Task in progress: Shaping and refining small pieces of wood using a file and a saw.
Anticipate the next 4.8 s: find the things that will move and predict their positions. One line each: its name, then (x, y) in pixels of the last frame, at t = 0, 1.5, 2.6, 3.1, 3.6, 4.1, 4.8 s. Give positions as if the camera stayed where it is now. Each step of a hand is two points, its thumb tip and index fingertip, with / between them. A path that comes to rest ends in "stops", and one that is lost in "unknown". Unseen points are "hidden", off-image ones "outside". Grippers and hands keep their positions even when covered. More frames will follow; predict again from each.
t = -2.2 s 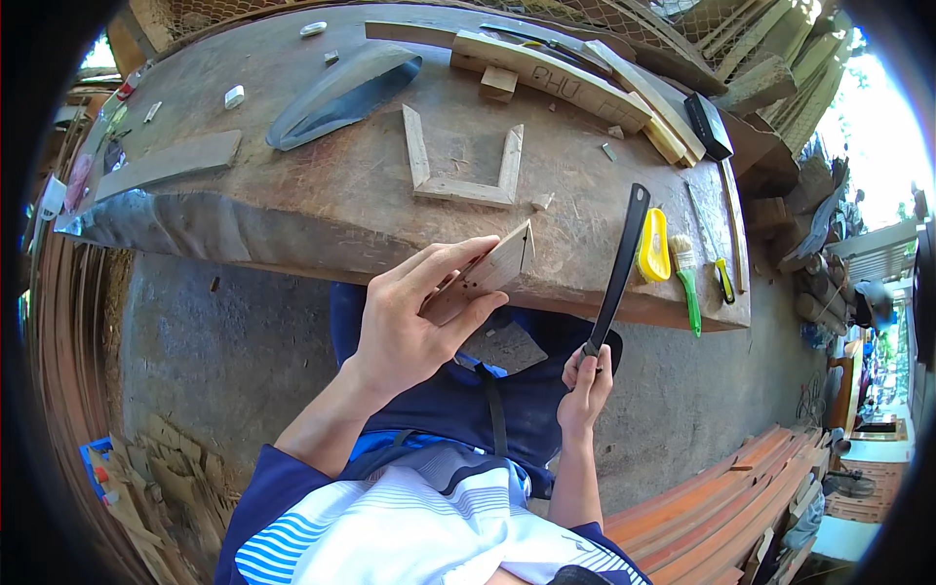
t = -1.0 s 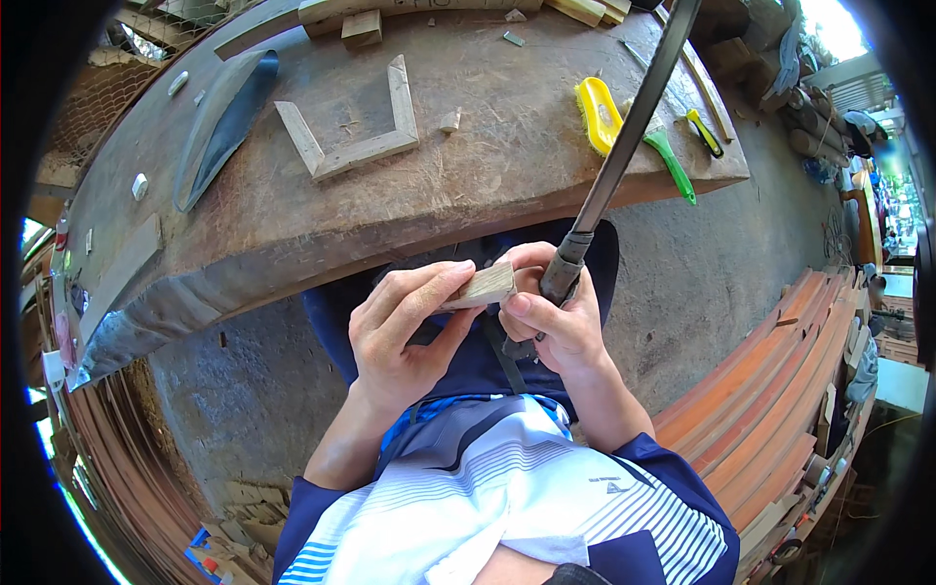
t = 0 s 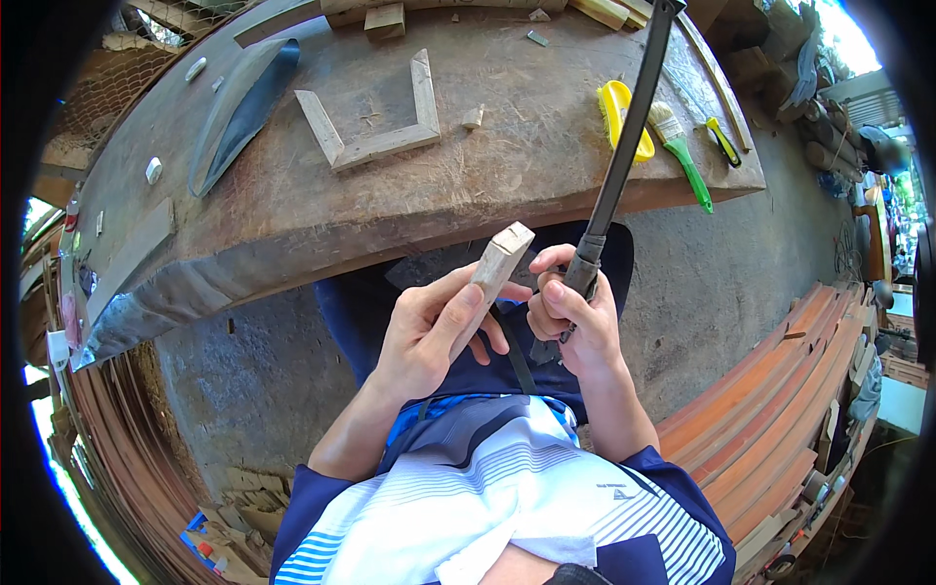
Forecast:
dark saw blade with wrapped handle: (619, 168) (577, 157) (526, 162) (498, 164) (498, 177) (509, 197) (507, 204)
short mitred wooden strip: (490, 281) (492, 216) (504, 143) stops
left hand: (470, 289)/(503, 253) (504, 236)/(493, 197) (535, 175)/(546, 180) (506, 173)/(515, 174) (508, 193)/(506, 197) (520, 221)/(515, 227) (512, 218)/(512, 220)
right hand: (549, 285)/(534, 264) (552, 254)/(544, 255) (577, 246)/(552, 234) (569, 267)/(567, 245) (552, 280)/(551, 269) (545, 298)/(551, 293) (534, 287)/(544, 283)

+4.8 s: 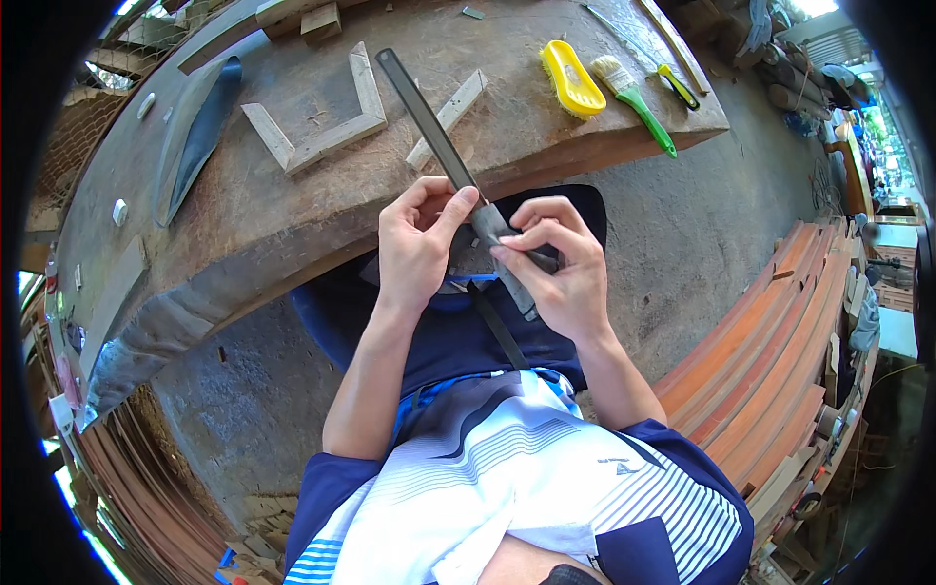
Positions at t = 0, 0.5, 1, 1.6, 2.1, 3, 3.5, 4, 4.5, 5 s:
dark saw blade with wrapped handle: (459, 175) (430, 169) (448, 170) (440, 140) (496, 113) (503, 101) (502, 100) (485, 83) (507, 103) (509, 128)
short mitred wooden strip: (448, 120) (448, 120) (448, 120) (448, 120) (448, 120) (465, 127) (466, 129) (461, 123) (468, 124) (469, 119)
left hand: (466, 189)/(467, 191) (449, 184)/(448, 188) (444, 185)/(456, 187) (503, 199)/(496, 197) (529, 212)/(523, 192) (488, 130)/(479, 99) (487, 124)/(477, 99) (487, 121)/(477, 99) (491, 124)/(487, 103) (486, 126)/(479, 101)
right hand: (500, 254)/(510, 248) (505, 233)/(505, 222) (512, 211)/(479, 260) (504, 257)/(521, 188) (502, 225)/(494, 217) (533, 162)/(545, 149) (525, 161)/(541, 151) (516, 142)/(527, 129) (519, 165)/(535, 171) (528, 189)/(543, 196)

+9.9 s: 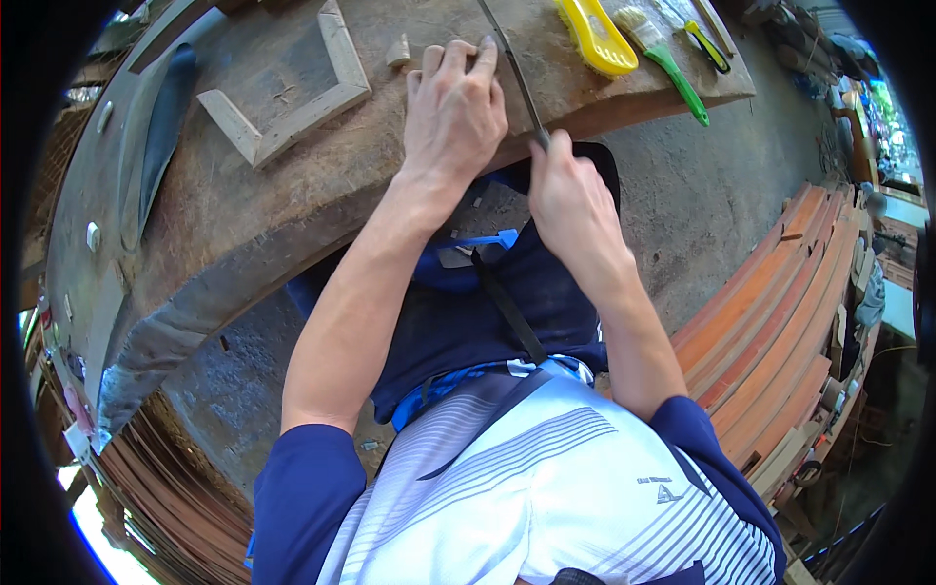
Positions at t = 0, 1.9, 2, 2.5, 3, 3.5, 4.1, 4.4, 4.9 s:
left hand: (491, 85)/(492, 48) (490, 76)/(470, 50) (490, 76)/(471, 52) (489, 76)/(475, 54) (487, 76)/(474, 55) (491, 74)/(476, 54) (491, 72)/(482, 51) (498, 73)/(490, 54) (499, 75)/(492, 55)
right hand: (540, 151)/(558, 162) (557, 150)/(575, 171) (557, 152)/(573, 173) (559, 149)/(575, 171) (558, 148)/(576, 168) (557, 150)/(575, 169) (550, 136)/(569, 152) (545, 143)/(562, 155) (541, 148)/(560, 164)

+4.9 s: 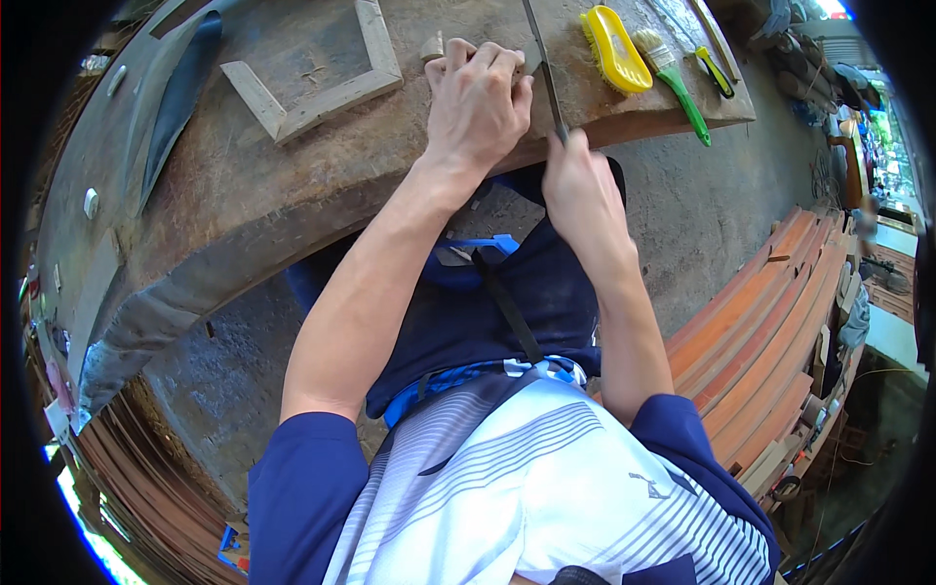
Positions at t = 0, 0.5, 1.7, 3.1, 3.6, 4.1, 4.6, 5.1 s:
dark saw blade with wrapped handle: (547, 76) (554, 72) (566, 114) (558, 57) (569, 122) (559, 114) (559, 87) (564, 144)
short mitred wooden strip: (505, 79) (509, 79) (513, 86) (527, 83) (515, 90) stops
left hand: (522, 80)/(517, 61) (530, 78)/(526, 59) (538, 88)/(534, 68) (540, 89)/(539, 68) (537, 93)/(536, 71) (526, 90)/(523, 72) (540, 91)/(538, 70) (529, 86)/(527, 68)
right hand: (555, 153)/(570, 170) (560, 136)/(574, 155) (566, 163)/(574, 175) (559, 132)/(566, 138) (562, 172)/(575, 176) (559, 183)/(565, 187) (557, 139)/(563, 152) (566, 184)/(572, 190)

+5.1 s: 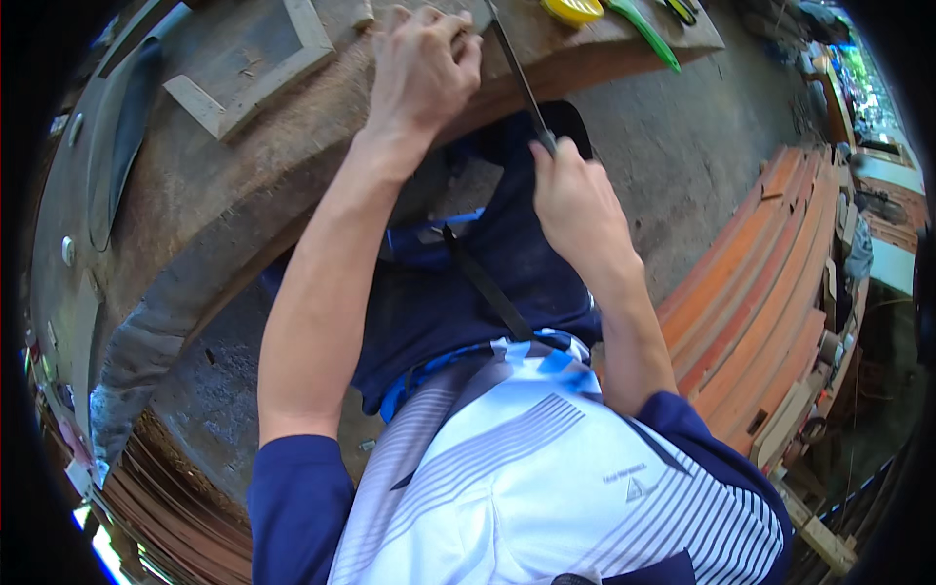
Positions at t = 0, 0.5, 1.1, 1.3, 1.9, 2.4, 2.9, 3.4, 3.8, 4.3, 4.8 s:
dark saw blade with wrapped handle: (524, 85) (502, 49) (504, 34) (519, 29) (544, 117) (479, 136) (402, 173) (313, 220) (228, 235) (281, 216) (265, 184)
short mitred wooden strip: (456, 42) (454, 48) (462, 47) (467, 30) (475, 48) (406, 124) (305, 202) (235, 294) (243, 290) (225, 273) (230, 245)
left hand: (474, 31)/(469, 14) (479, 41)/(473, 20) (478, 38)/(473, 20) (475, 24)/(469, 8) (491, 48)/(484, 22) (416, 98)/(431, 121) (289, 187)/(337, 199) (192, 279)/(250, 263) (209, 284)/(268, 270) (181, 254)/(237, 242) (194, 243)/(267, 231)
right hand: (532, 125)/(542, 133) (520, 103)/(527, 106) (518, 94)/(532, 107) (525, 86)/(537, 103) (561, 189)/(577, 206) (542, 201)/(561, 205) (473, 231)/(499, 228) (399, 248)/(436, 236) (336, 269)/(366, 249) (371, 251)/(398, 230) (376, 215)/(411, 207)

